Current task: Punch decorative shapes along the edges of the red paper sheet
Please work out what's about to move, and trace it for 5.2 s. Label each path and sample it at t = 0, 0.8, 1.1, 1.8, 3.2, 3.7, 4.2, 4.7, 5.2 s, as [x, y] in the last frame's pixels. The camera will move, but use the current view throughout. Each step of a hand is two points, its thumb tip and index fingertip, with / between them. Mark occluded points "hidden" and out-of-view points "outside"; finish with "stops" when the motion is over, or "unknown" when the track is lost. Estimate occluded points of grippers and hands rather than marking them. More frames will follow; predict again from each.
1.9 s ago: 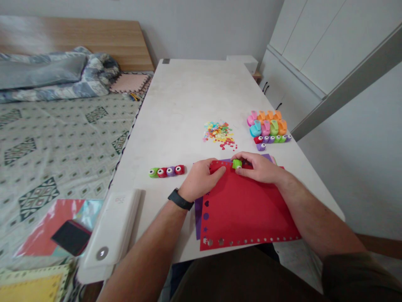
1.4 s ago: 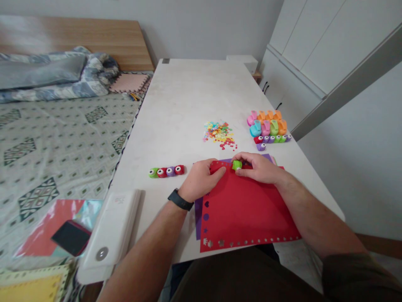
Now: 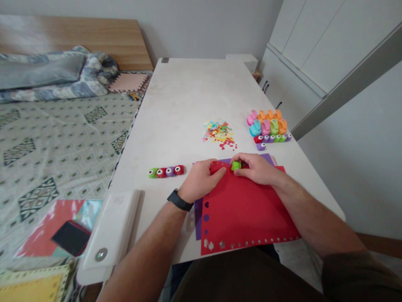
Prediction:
green craft punch: [236, 166] [236, 169] [235, 169] [234, 170] [232, 171] [236, 159] [241, 150] [237, 149] [237, 149]
left hand: [226, 169]/[224, 172] [224, 170]/[224, 167] [225, 171]/[226, 166] [225, 171]/[227, 174] [237, 180]/[233, 166] [231, 178]/[228, 164] [228, 175]/[228, 166] stops
right hand: [235, 172]/[232, 167] [235, 175]/[231, 168] [234, 176]/[230, 169] [233, 176]/[229, 169] [233, 178]/[226, 169] [235, 165]/[232, 157] [245, 145]/[237, 150] [241, 146]/[236, 148] [240, 148]/[234, 148]

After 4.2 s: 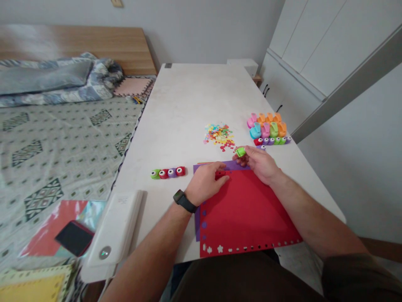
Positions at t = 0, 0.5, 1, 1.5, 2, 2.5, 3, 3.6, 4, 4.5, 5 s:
green craft punch: [241, 152] [238, 151] [237, 152] [238, 151] [237, 150] [232, 162] [231, 168] [230, 172] stops
right hand: [245, 147]/[237, 152] [241, 148]/[237, 151] [240, 150]/[235, 150] [239, 150]/[235, 148] [239, 149]/[236, 148] [232, 168]/[226, 157] [233, 174]/[225, 164] [232, 180]/[225, 170] [232, 180]/[226, 171] stops

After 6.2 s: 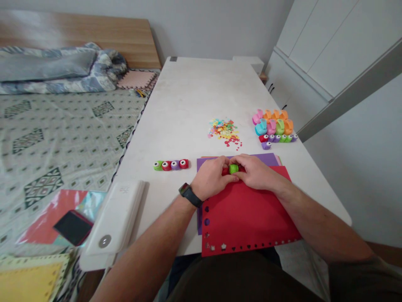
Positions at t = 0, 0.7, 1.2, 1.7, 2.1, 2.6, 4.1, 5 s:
green craft punch: [234, 169] [241, 154] [242, 150] [248, 146] [246, 145] [244, 139] [273, 145] [274, 144]
left hand: [238, 177]/[232, 167] [233, 175]/[232, 160] [230, 172]/[232, 161] stops
right hand: [235, 174]/[229, 168] [239, 158]/[238, 152] [245, 148]/[240, 151] [254, 138]/[243, 148] [250, 140]/[244, 148] [246, 135]/[242, 139] [276, 143]/[275, 141] [274, 148]/[276, 139]

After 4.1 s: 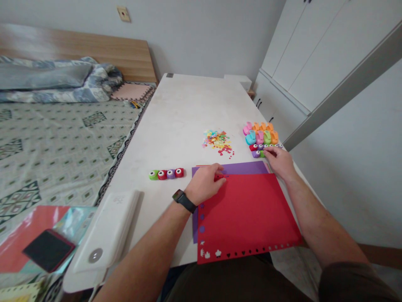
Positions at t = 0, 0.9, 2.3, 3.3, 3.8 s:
right hand: [264, 152]/[264, 150] [263, 157]/[264, 148] [263, 156]/[263, 148] [270, 156]/[274, 145] [276, 155]/[283, 145]

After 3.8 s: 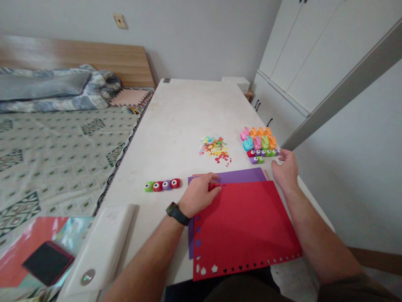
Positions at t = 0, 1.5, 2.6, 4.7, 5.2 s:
right hand: [274, 161]/[281, 151] [277, 156]/[278, 151] [280, 158]/[285, 149] [144, 190]/[150, 183] [144, 188]/[146, 185]

